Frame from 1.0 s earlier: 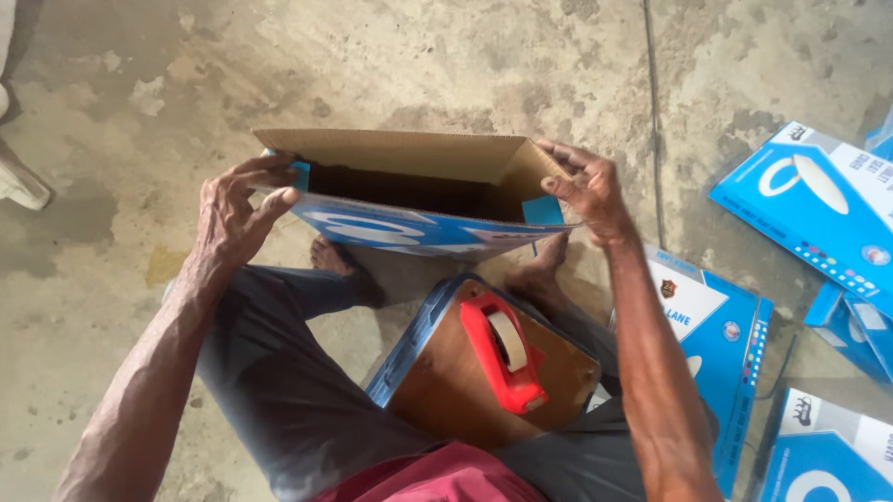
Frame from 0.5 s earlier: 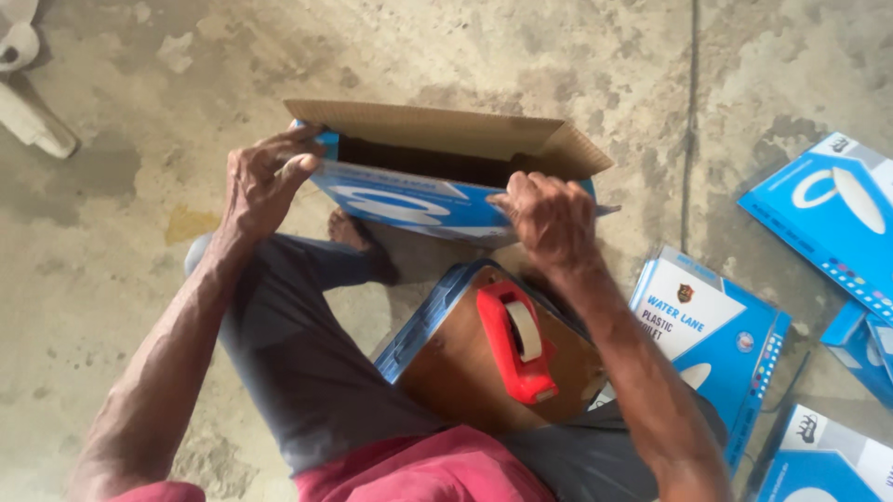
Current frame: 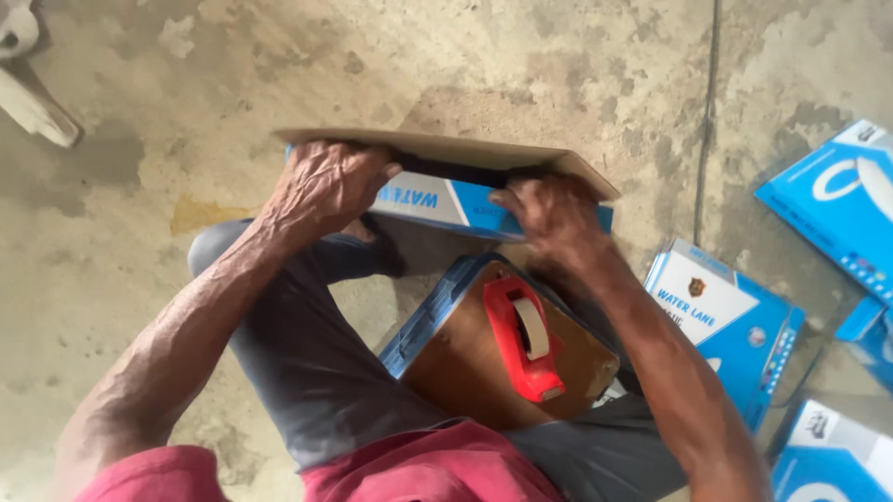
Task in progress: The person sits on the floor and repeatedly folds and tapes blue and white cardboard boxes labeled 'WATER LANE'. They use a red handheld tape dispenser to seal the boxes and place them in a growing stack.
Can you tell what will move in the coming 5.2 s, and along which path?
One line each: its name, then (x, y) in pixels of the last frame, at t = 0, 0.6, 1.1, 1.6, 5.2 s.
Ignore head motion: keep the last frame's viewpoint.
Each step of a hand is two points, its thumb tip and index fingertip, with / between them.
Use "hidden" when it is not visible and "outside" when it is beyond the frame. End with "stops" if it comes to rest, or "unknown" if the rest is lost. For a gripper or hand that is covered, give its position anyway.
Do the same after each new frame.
blue and white WATER LANE cardboard box: (446, 192) (445, 182) (452, 171) (437, 168) (451, 141)
left hand: (388, 166)/(378, 154) (403, 180)/(394, 139) (412, 161)/(403, 99) (397, 169)/(398, 156) (440, 137)/(442, 132)
right hand: (499, 197)/(519, 194) (491, 202)/(512, 203) (572, 140)/(572, 106) (555, 185)/(556, 166) (738, 356)/(635, 342)

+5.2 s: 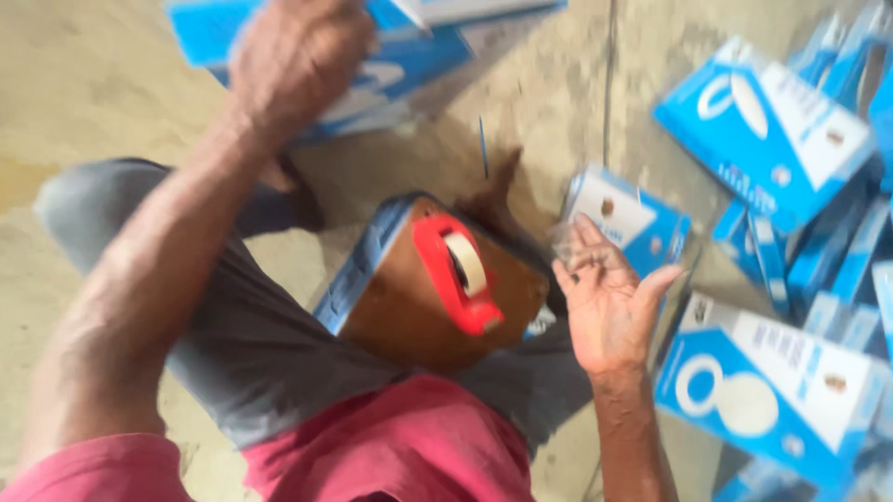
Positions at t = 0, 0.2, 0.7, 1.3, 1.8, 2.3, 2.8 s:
left hand: (361, 43)/(362, 36) (357, 48)/(358, 28) (355, 74)/(365, 46) outside outside outside outside
right hand: (683, 266)/(588, 266) (657, 170)/(545, 184) (563, 41)/outside (442, 69)/outside (547, 15)/(458, 47) (521, 30)/(446, 63) (457, 73)/(443, 85)

